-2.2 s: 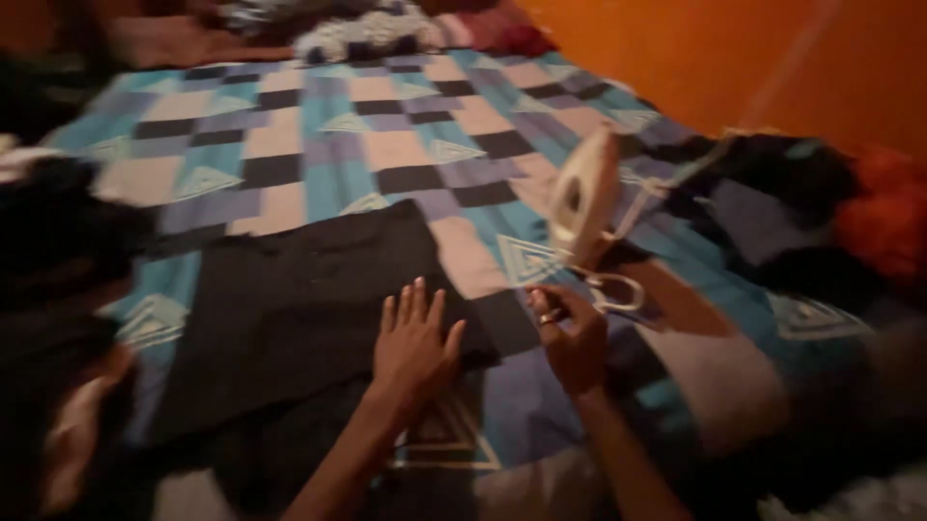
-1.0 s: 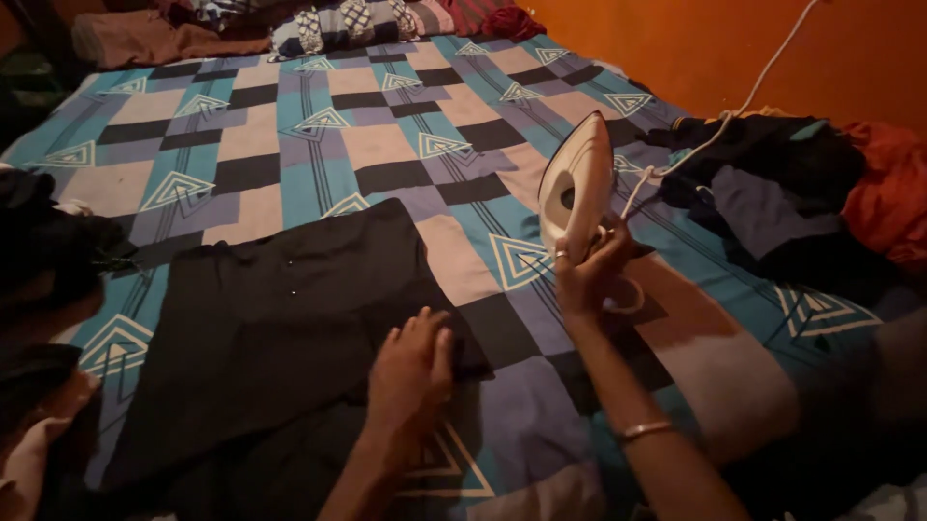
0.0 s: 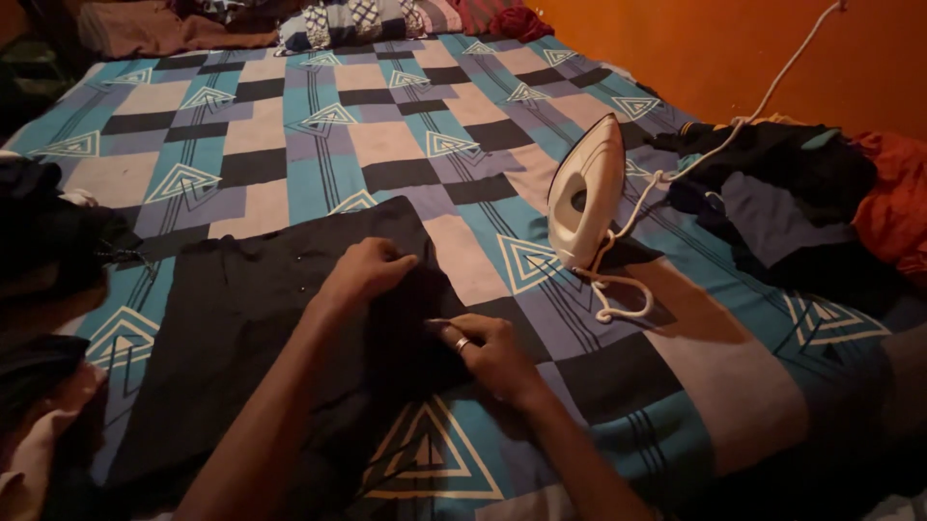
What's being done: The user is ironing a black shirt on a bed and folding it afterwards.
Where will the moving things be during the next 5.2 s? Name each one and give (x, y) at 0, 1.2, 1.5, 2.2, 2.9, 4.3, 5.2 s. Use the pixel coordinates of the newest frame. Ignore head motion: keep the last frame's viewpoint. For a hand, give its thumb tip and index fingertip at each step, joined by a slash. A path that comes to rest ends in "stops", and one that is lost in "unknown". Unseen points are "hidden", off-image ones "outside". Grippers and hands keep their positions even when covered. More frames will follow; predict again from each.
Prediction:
black shirt: (290, 347) (292, 359) (302, 357) (297, 356) (303, 352) (314, 349) (297, 362)
left hand: (410, 261)/(394, 263) (327, 330)/(305, 287) (312, 330)/(300, 294) (259, 321)/(255, 315) (364, 297)/(345, 300) (296, 308)/(287, 310) (282, 354)/(265, 353)
right hand: (445, 332)/(434, 329) (436, 372)/(399, 356) (449, 385)/(429, 360) (427, 357)/(410, 346) (357, 223)/(372, 221) (313, 239)/(320, 218) (376, 346)/(415, 292)

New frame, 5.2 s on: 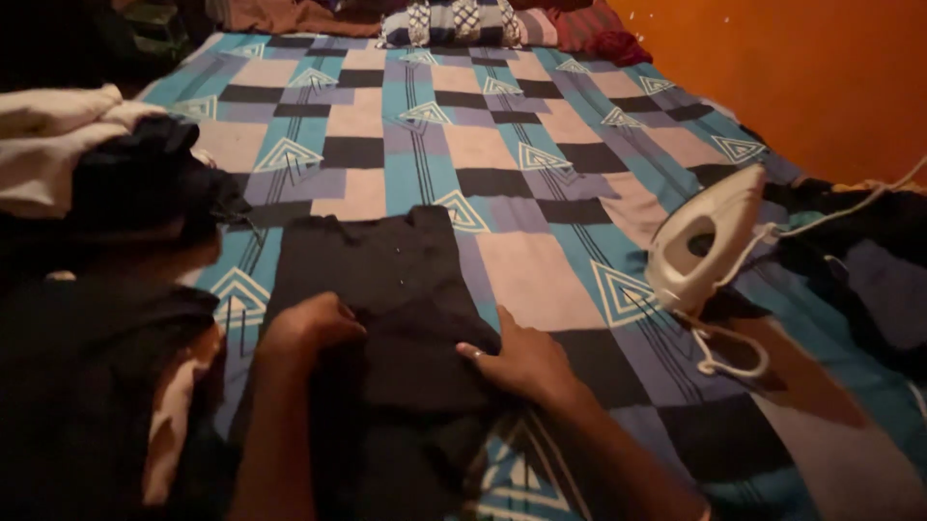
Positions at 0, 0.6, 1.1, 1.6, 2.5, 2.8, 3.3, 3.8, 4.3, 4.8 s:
white corded iron: (704, 242) (704, 242) (704, 242) (704, 242) (703, 222) (591, 289) (448, 368) (404, 354) (379, 328) (353, 312)
left hand: (365, 337)/(347, 332) (377, 343)/(342, 295) (509, 359)/(491, 318) (688, 373)/(670, 350) (690, 367)/(693, 335) (541, 398)/(540, 371) (414, 484)/(408, 440) (347, 436)/(336, 398) (371, 441)/(359, 415) (364, 438)/(355, 415)
right hand: (466, 350)/(506, 303) (517, 375)/(519, 331) (674, 326)/(694, 306) (727, 296)/(816, 293) (677, 251)/(700, 242) (614, 264)/(628, 257) (406, 360)/(441, 349) (354, 345)/(398, 326) (319, 315)/(370, 309) (294, 300)/(352, 294)

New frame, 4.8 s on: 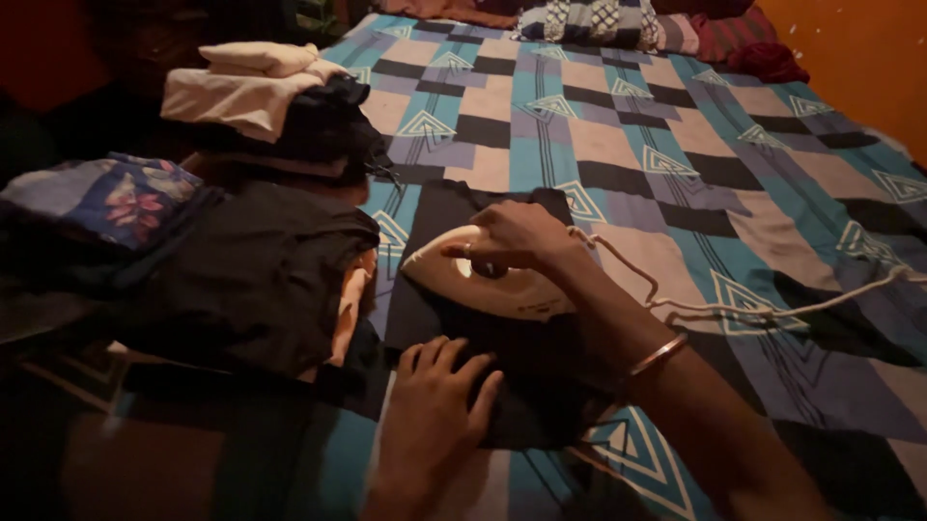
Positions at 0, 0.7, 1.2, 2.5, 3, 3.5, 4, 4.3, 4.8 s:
white corded iron: (490, 272) (472, 231) (456, 203) (571, 220) (592, 237) (590, 224) (637, 247) (719, 274) (710, 238)
left hand: (495, 378)/(484, 358) (461, 268)/(446, 263) (461, 284)/(445, 277) (548, 308)/(556, 293) (536, 361)/(539, 321) (542, 362)/(554, 306) (540, 365)/(546, 318) (549, 370)/(556, 324) (554, 372)/(561, 334)
right hand: (446, 250)/(489, 257) (460, 226)/(456, 194) (444, 195)/(434, 167) (567, 200)/(550, 175) (579, 218)/(576, 197) (579, 208)/(576, 185) (625, 235)/(626, 201) (721, 252)/(735, 225) (716, 258)/(738, 241)

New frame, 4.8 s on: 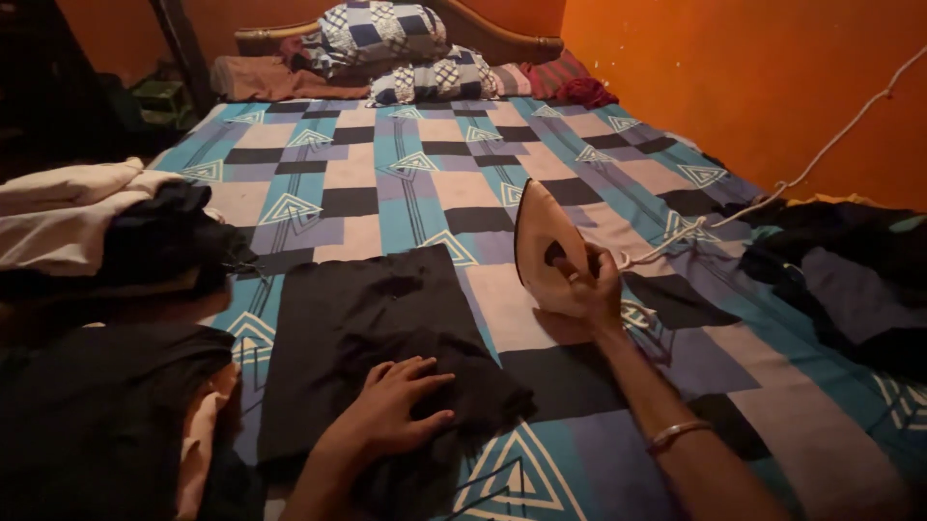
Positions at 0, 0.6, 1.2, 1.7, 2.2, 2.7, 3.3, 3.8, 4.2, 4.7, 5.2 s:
black shirt: (380, 362) (380, 362) (378, 375) (386, 375) (373, 354) (387, 402) (383, 391) (385, 394) (390, 389) (386, 377) (379, 385)
left hand: (447, 419)/(448, 378) (439, 422)/(445, 381) (301, 288)/(288, 286) (296, 298)/(279, 306) (293, 260)/(287, 247) (274, 391)/(312, 375) (254, 446)/(270, 439) (301, 327)/(301, 321) (324, 348)/(295, 339) (305, 321)/(271, 325) (332, 312)/(320, 315)
right hand: (565, 268)/(578, 249) (564, 310)/(583, 282) (457, 314)/(456, 298) (428, 281)/(453, 279) (438, 249)/(438, 247) (474, 338)/(476, 343) (527, 392)/(482, 373) (460, 327)/(456, 314) (426, 345)/(453, 319) (432, 306)/(450, 305) (399, 313)/(400, 300)

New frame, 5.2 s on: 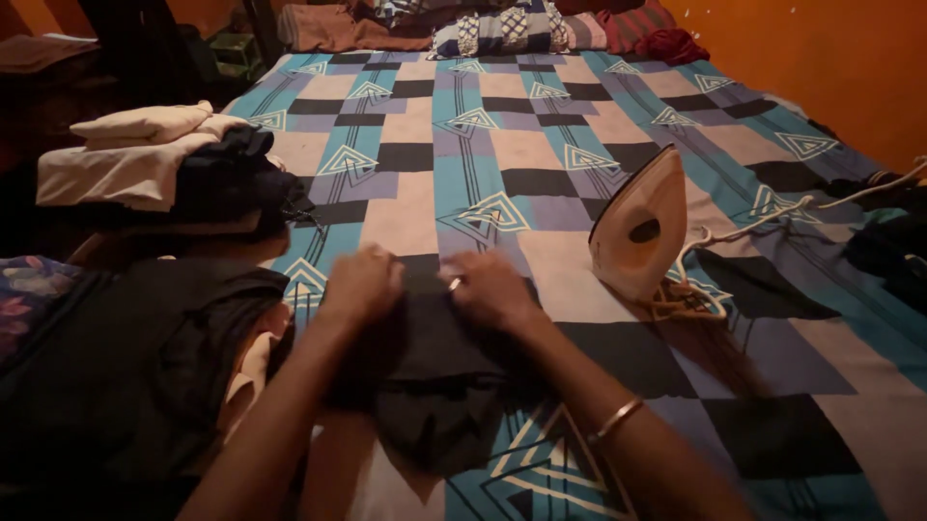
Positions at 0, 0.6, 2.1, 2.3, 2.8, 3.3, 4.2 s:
white corded iron: (639, 227) (639, 227) (633, 226) (554, 288) (475, 325) (415, 310) (383, 312)
left hand: (387, 261)/(375, 263) (387, 279)/(355, 258) (490, 340)/(472, 301) (489, 394)/(476, 351) (491, 435)/(482, 396) (490, 441)/(474, 399) (394, 405)/(378, 385)
right hand: (455, 268)/(457, 255) (485, 293)/(500, 262) (636, 243)/(681, 221) (546, 265)/(564, 251) (434, 305)/(464, 297) (375, 294)/(406, 277) (335, 294)/(370, 274)

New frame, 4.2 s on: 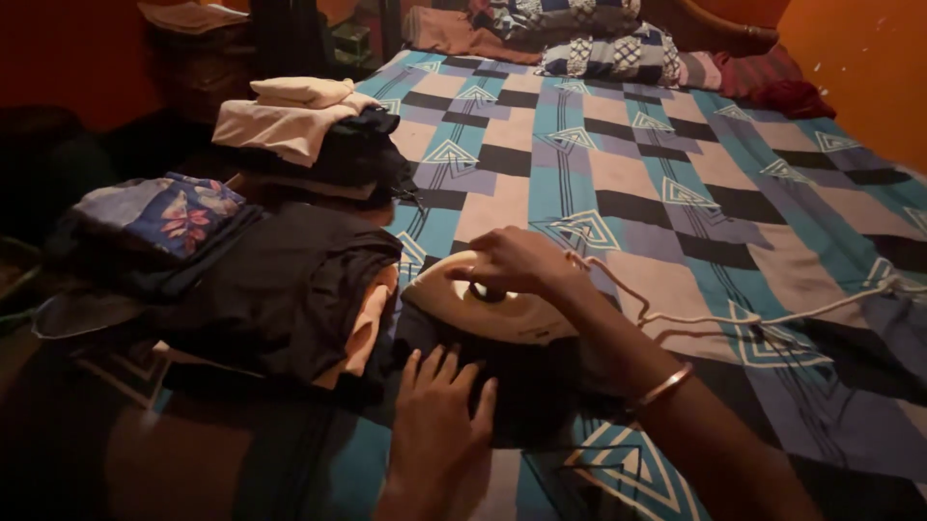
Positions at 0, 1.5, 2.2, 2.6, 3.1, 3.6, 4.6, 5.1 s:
white corded iron: (490, 300) (575, 294) (668, 346) (645, 353) (562, 318) (535, 320) (536, 347) (616, 394)
left hand: (490, 385)/(475, 364) (457, 365)/(448, 354) (527, 388)/(519, 346) (557, 430)/(546, 387) (559, 430)/(548, 393) (493, 382)/(483, 353) (465, 395)/(441, 362) (483, 372)/(462, 329)
right hand: (453, 274)/(480, 264) (531, 263)/(562, 267) (627, 302)/(649, 312) (610, 321)/(635, 323) (526, 289)/(551, 294) (498, 298)/(530, 295) (495, 323)/(526, 319) (576, 366)/(600, 367)

